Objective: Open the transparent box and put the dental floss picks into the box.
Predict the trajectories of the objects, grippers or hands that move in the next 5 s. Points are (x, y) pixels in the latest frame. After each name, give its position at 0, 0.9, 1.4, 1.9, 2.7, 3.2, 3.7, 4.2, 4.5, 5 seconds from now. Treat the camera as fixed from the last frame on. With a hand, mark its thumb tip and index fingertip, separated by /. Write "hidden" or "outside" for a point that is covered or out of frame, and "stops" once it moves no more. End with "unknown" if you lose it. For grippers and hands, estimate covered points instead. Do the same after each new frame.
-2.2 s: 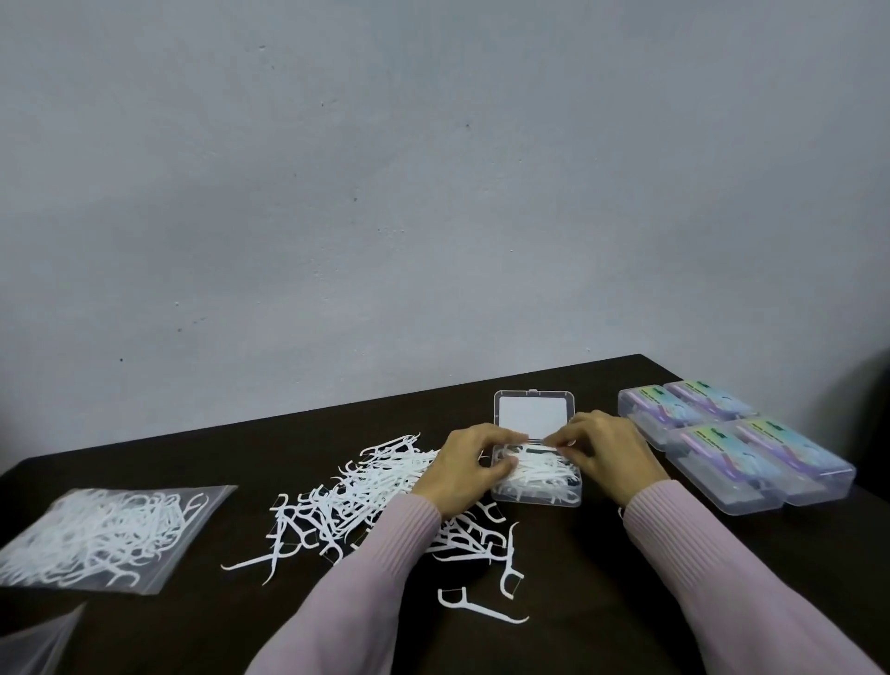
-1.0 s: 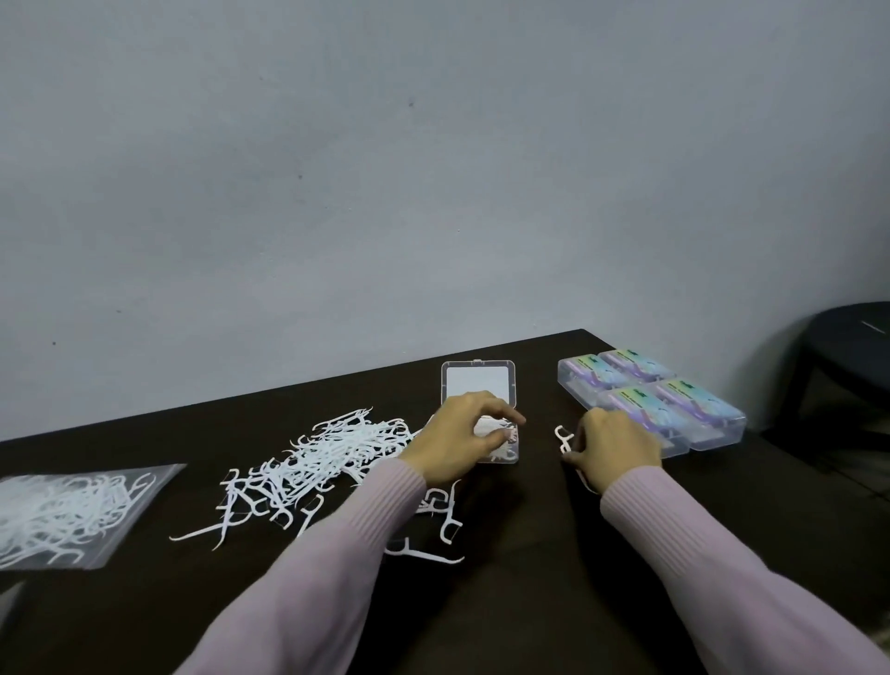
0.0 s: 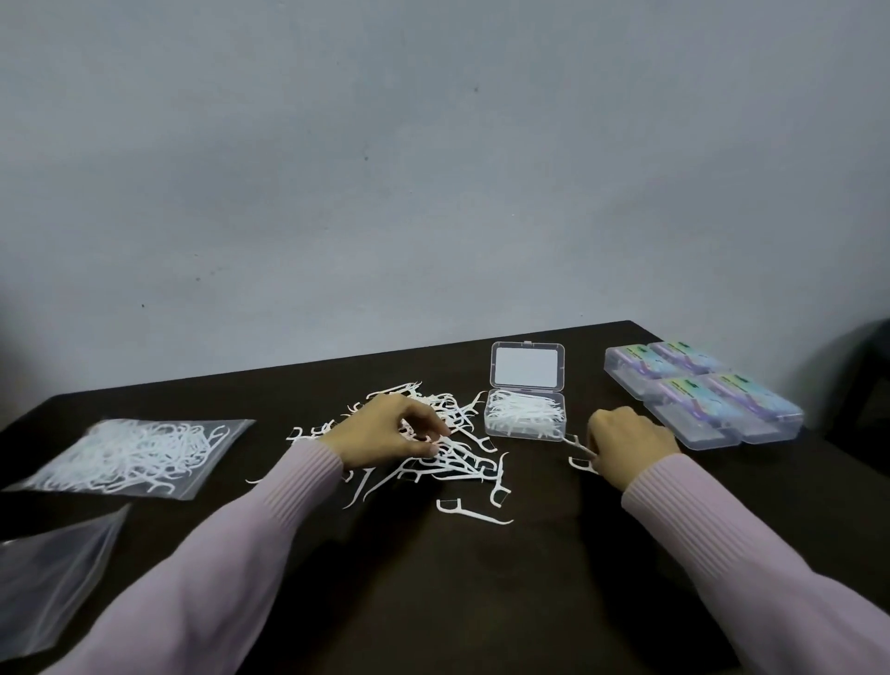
bunch of white floss picks: (577, 451) (529, 458) (455, 448) (446, 452) (483, 405) (523, 372) (530, 386) (519, 388) (526, 400) (524, 404)
few white floss picks: hidden hidden hidden hidden (447, 450) (456, 442) (459, 387) (462, 387) (463, 396) (466, 403)
left hand: (441, 447)/(452, 435) (439, 455)/(446, 428) (423, 461)/(434, 437) (417, 455)/(428, 440) (452, 459)/(453, 437) (439, 457)/(436, 457) (446, 392)/(445, 391) (453, 392)/(453, 390) (454, 403)/(453, 400) (457, 390)/(461, 382)
right hand: (587, 452)/(587, 433) (542, 451)/(545, 449) (456, 433)/(464, 421) (459, 444)/(463, 432) (487, 409)/(502, 417) (534, 371)/(540, 375) (533, 380)/(530, 376) (520, 392)/(517, 380) (529, 407)/(525, 391) (537, 392)/(532, 385)

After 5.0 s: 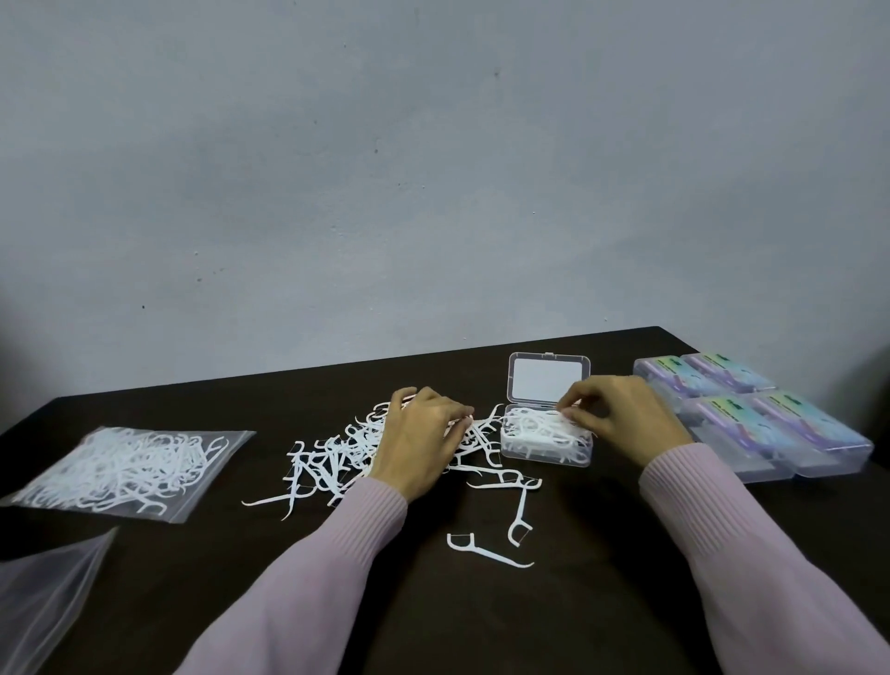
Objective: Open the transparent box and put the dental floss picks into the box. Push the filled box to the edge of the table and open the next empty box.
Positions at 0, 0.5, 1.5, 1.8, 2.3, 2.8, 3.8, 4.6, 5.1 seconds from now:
clear plastic floss box with label: (547, 411) (548, 411) (542, 416) (542, 427) (543, 429) (541, 428) (542, 428) (542, 382) (512, 344)
few white floss picks: (481, 420) (518, 422) hidden hidden hidden hidden hidden hidden hidden
left hand: (472, 407)/(476, 397) (514, 421)/(510, 399) (496, 379)/(513, 385) (500, 392)/(517, 393) (500, 435)/(506, 399) (513, 432)/(502, 399) (516, 426)/(502, 412) (510, 407)/(500, 357) (481, 366)/(476, 340)
right hand: (560, 410)/(554, 402) (585, 427)/(585, 420) (592, 369)/(572, 383) (564, 406)/(562, 398) (563, 409)/(563, 395) (559, 422)/(565, 397) (559, 425)/(570, 395) (549, 396)/(562, 346) (536, 357)/(533, 329)

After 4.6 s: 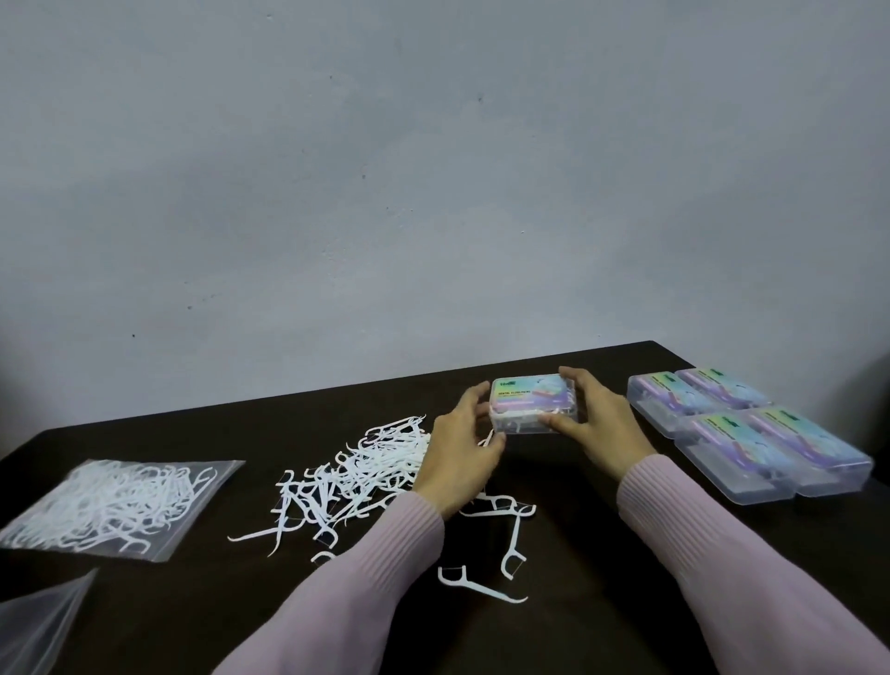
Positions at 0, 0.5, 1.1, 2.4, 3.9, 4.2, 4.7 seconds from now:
clear plastic floss box with label: (533, 404) (506, 368) (496, 364) (506, 359) stops
clear plastic floss box with label: (670, 399) (670, 399) (670, 399) (661, 393) (501, 398) (506, 399) (516, 396)
left hand: (503, 428)/(492, 377) (475, 386)/(469, 359) (485, 398)/(479, 362) (528, 403)/(509, 353) (496, 392)/(478, 355) (501, 395)/(477, 353) (510, 395)/(488, 360)
right hand: (542, 416)/(555, 364) (530, 374)/(527, 346) (511, 366)/(513, 343) (623, 415)/(647, 368) (515, 404)/(515, 371) (524, 428)/(524, 388) (543, 421)/(546, 380)

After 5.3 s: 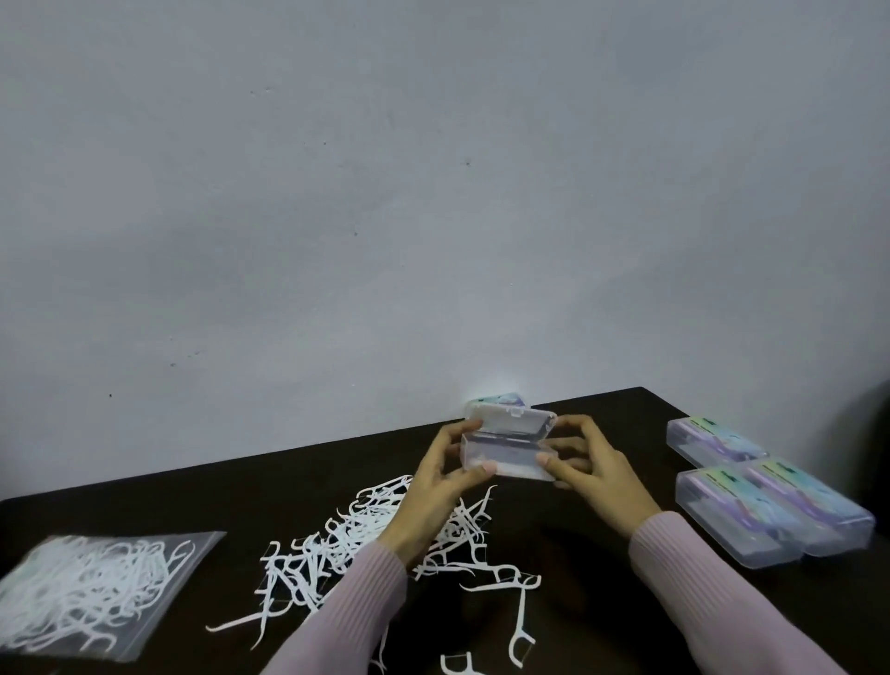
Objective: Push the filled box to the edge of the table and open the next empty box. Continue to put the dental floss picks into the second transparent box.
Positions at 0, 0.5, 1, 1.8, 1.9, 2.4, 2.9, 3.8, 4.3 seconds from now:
clear plastic floss box with label: (509, 443) (552, 479) stops
bunch of white floss picks: hidden hidden hidden hidden hidden hidden hidden (420, 508) (427, 473)
small bunch of white floss picks: hidden hidden hidden hidden hidden hidden hidden (335, 544) (326, 520)
left hand: (493, 465)/(483, 426) (530, 523)/(527, 446) (531, 522)/(527, 446) (560, 490)/(525, 449) (556, 488)/(524, 445) (437, 535)/(445, 500) (352, 566)/(343, 512) (344, 535)/(356, 518) (335, 516)/(341, 504)
right hand: (533, 452)/(545, 420) (572, 530)/(580, 440) (568, 522)/(590, 429) (570, 527)/(587, 458) (563, 511)/(586, 449) (497, 530)/(489, 517) (415, 537)/(413, 477) (415, 502)/(413, 491) (440, 474)/(440, 469)

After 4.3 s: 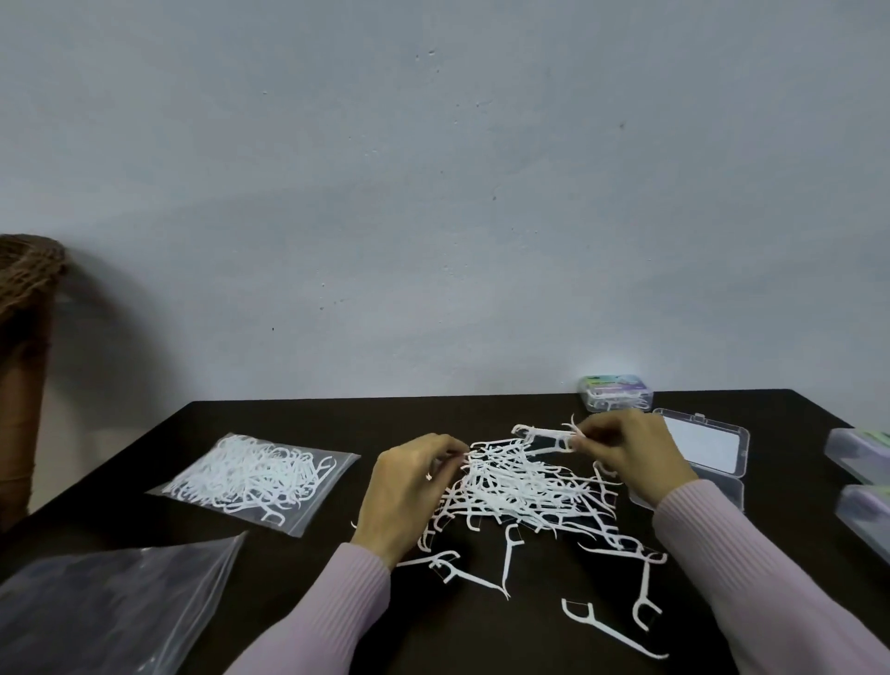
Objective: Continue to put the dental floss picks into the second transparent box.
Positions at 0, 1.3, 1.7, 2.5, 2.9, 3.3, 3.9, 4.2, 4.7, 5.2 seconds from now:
bunch of white floss picks: (551, 437) (754, 489) (695, 462) (673, 446) (696, 441) (693, 440) (706, 436) (695, 441) (714, 440) (699, 468)
small bunch of white floss picks: (456, 461) (618, 401) (619, 403) (607, 400) (613, 405) (615, 406) (651, 446) (636, 430) stops
left hand: (464, 459)/(470, 450) (614, 390)/(610, 381) (612, 392)/(606, 382) (599, 388)/(593, 379) (603, 393)/(599, 381) (606, 392)/(603, 381) (663, 442)/(670, 423) (647, 422)/(654, 409) (639, 417)/(652, 410) (636, 420)/(641, 406)
right hand: (564, 439)/(564, 435) (716, 459)/(722, 468) (665, 444)/(666, 441) (664, 440)/(665, 434) (689, 437)/(701, 430) (695, 429)/(706, 423) (682, 429)/(684, 425) (697, 440)/(700, 434) (695, 445)/(686, 414) (692, 469)/(689, 458)

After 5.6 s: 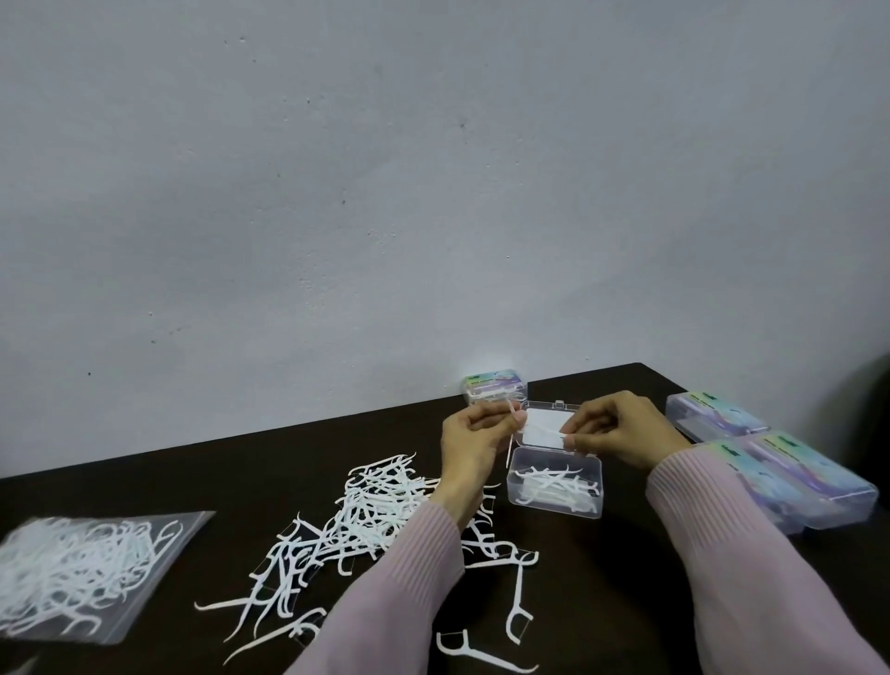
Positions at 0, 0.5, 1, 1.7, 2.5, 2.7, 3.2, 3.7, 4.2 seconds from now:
small bunch of white floss picks: hidden hidden hidden hidden hidden hidden hidden (320, 564) (349, 546)
left hand: (525, 417)/(518, 405) (517, 404)/(513, 397) (534, 402)/(531, 398) (531, 432)/(522, 425) (461, 463)/(473, 458) (389, 511)/(400, 499) (319, 620)/(332, 532) (341, 574)/(330, 526) (345, 525)/(343, 519)
right hand: (558, 441)/(558, 433) (526, 416)/(536, 445) (522, 424)/(515, 425) (552, 444)/(546, 439) (522, 465)/(512, 462) (467, 499)/(457, 473) (410, 538)/(402, 497) (414, 528)/(407, 502) (412, 519)/(410, 503)

